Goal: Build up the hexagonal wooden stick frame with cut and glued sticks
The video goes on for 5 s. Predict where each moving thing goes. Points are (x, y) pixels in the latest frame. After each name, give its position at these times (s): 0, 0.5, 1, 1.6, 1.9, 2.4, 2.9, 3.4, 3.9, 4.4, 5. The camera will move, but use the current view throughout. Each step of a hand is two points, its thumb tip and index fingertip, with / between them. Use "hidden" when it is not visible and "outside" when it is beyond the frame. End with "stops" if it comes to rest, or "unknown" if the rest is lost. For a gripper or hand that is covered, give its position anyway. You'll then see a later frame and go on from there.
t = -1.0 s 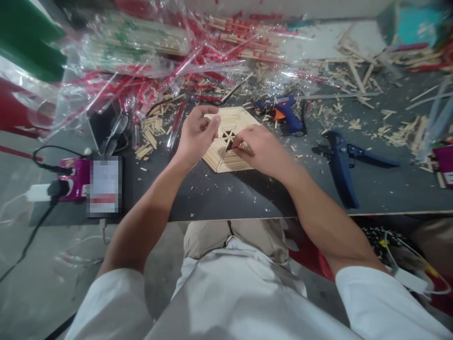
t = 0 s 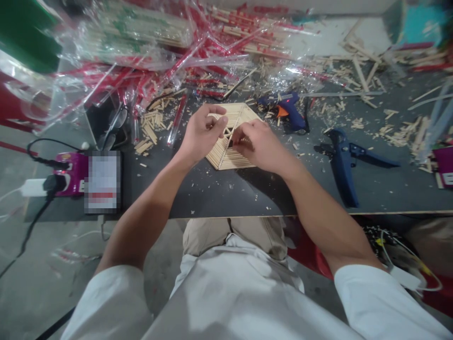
left hand: (224, 120)/(224, 116) (224, 121)/(225, 120) (232, 139)/(231, 143) (236, 143)/(228, 151) (237, 143)/(228, 150) (236, 143)/(227, 150) (231, 144)/(230, 144) (227, 146)/(228, 142) (227, 145)/(227, 140) (212, 137)/(221, 126) (214, 128)/(219, 125)
right hand: (236, 146)/(234, 145) (236, 146)/(235, 144) (245, 130)/(245, 129) (245, 131)/(244, 132) (242, 132)/(241, 132) (242, 131)/(243, 132) (238, 142)/(243, 136) (243, 145)/(244, 138) (239, 144)/(243, 138) (249, 127)/(248, 128) (251, 121)/(251, 130)

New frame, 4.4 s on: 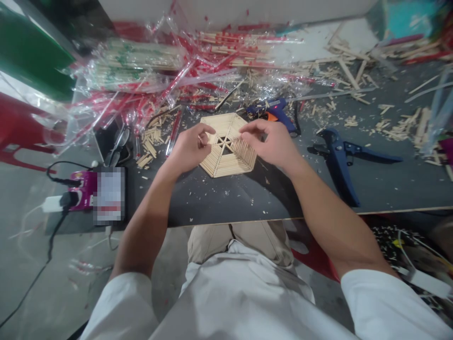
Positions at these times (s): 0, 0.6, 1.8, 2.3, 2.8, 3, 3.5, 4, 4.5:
long thin wooden stick: (229, 95) (229, 95) (229, 95) (229, 95) (229, 95) (229, 95) (229, 95) (226, 97) (225, 77)
left hand: (207, 147)/(214, 136) (208, 139)/(212, 136) (210, 141)/(215, 140) (208, 140)/(213, 138) (168, 124)/(172, 123) (189, 129)/(194, 129) (201, 133)/(206, 134) stops
right hand: (240, 136)/(239, 137) (239, 131)/(242, 139) (242, 145)/(243, 149) (251, 130)/(254, 136) (266, 112)/(267, 127) (263, 112)/(262, 119) (248, 79)/(250, 93) (239, 90)/(239, 83) (246, 71)/(241, 68)

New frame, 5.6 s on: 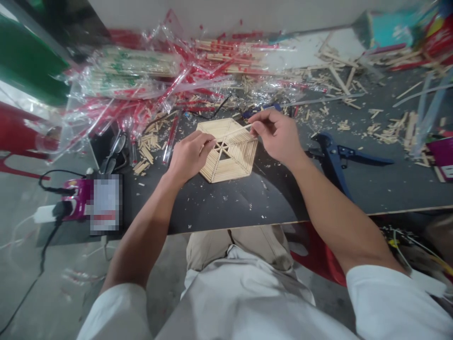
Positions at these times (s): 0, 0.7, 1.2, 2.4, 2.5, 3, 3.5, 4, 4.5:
right hand: (249, 123)/(249, 125) (256, 121)/(250, 125) (254, 125)/(251, 127) (253, 131)/(251, 131) (252, 132)/(251, 131) (253, 126)/(255, 131) (249, 129)/(257, 135) (252, 132)/(250, 134) (255, 130)/(250, 134)

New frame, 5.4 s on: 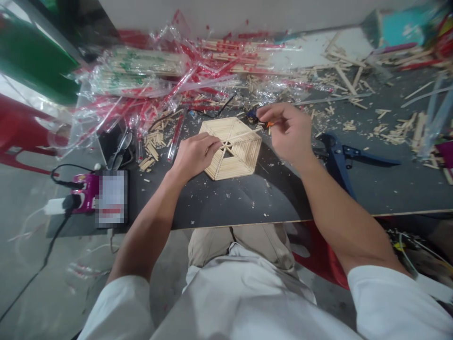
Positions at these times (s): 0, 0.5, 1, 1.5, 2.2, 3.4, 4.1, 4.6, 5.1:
long thin wooden stick: (242, 136) (242, 145) (242, 153) (241, 153) (240, 152) (235, 153) (237, 152) (240, 149) (242, 148)
left hand: (217, 143)/(219, 146) (218, 142)/(219, 141) (218, 144)/(220, 146) (220, 145)/(221, 147) (229, 154)/(228, 156) (230, 154)/(229, 157) (230, 154)/(228, 157) (229, 151)/(228, 154) (230, 149)/(231, 153)
right hand: (266, 117)/(264, 123) (245, 150)/(244, 150) (243, 155)/(246, 155) (242, 155)/(244, 156) (241, 155)/(241, 158) (237, 157)/(240, 155) (239, 157)/(239, 156) (239, 154)/(237, 157) (238, 150)/(234, 154)

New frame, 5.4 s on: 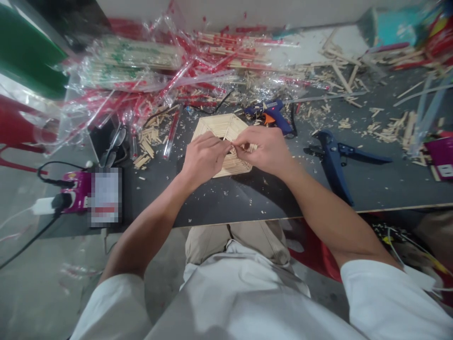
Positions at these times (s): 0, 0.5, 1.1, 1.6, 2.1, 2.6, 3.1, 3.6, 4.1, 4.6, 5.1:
long thin wooden stick: (239, 144) (240, 144) (240, 141) (252, 136) (255, 136) (257, 132) (262, 137) (263, 137) (263, 137) (263, 136) (267, 136)
dark blue cutting shears: (333, 158) (333, 158) (333, 158) (333, 158) (338, 161) (308, 166) (255, 158) (253, 158) (251, 159) (250, 159) (254, 159)
left hand: (229, 146)/(230, 149) (230, 147)/(231, 152) (227, 143)/(226, 148) (229, 143)/(231, 145) (231, 144)/(232, 144) (231, 144)/(232, 144) (237, 149)/(236, 151) stops
right hand: (235, 149)/(232, 152) (234, 149)/(233, 152) (234, 144)/(230, 145) (305, 147)/(316, 128) (331, 166)/(348, 150) (305, 182)/(314, 188) (250, 174)/(259, 183) (248, 176)/(249, 177) (247, 178)/(247, 177) (244, 180)/(243, 173) (250, 182)/(247, 177)

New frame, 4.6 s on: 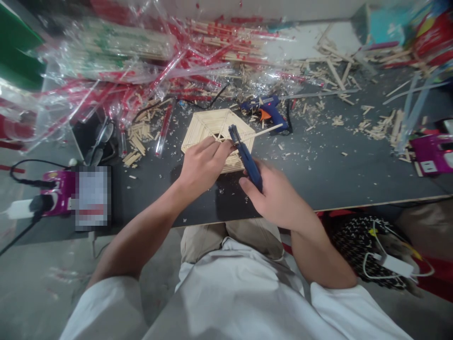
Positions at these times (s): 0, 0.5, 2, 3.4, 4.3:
long thin wooden stick: (259, 133) (263, 133) hidden (189, 115) (189, 115)
dark blue cutting shears: (246, 157) (250, 156) (236, 156) (306, 140) (323, 144)
left hand: (232, 148)/(228, 152) (233, 150)/(231, 152) (217, 151)/(211, 159) (203, 158)/(208, 165) (220, 151)/(218, 152)
right hand: (240, 178)/(238, 171) (246, 180)/(243, 175) (237, 171)/(250, 183) (303, 153)/(307, 154) (299, 120)/(307, 108)

